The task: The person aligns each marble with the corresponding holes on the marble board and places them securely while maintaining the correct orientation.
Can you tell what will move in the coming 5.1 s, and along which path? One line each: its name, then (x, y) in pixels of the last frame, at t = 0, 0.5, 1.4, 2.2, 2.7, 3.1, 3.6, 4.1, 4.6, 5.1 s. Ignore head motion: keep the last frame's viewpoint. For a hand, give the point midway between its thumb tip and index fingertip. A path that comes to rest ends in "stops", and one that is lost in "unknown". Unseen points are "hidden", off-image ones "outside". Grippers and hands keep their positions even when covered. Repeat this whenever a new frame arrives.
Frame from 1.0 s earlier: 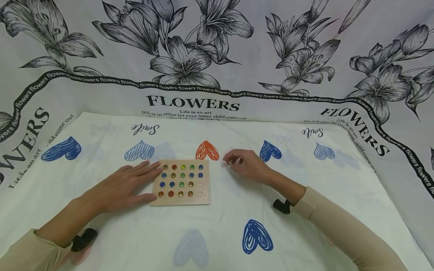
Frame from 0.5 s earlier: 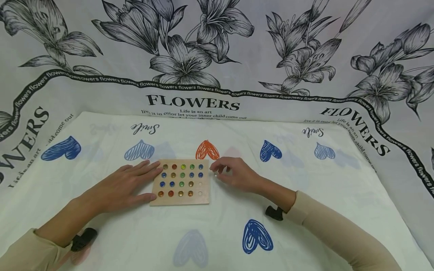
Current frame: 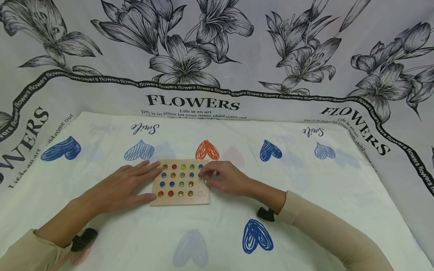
blue marble: hidden (232, 167) (232, 167) (232, 167) (232, 166) (232, 166) (226, 166) (214, 174) (210, 181) (204, 187)
right hand: (198, 180) (194, 183) (201, 176) (224, 165) (224, 167) (224, 168) (219, 167) (208, 176) (202, 183) (196, 190)

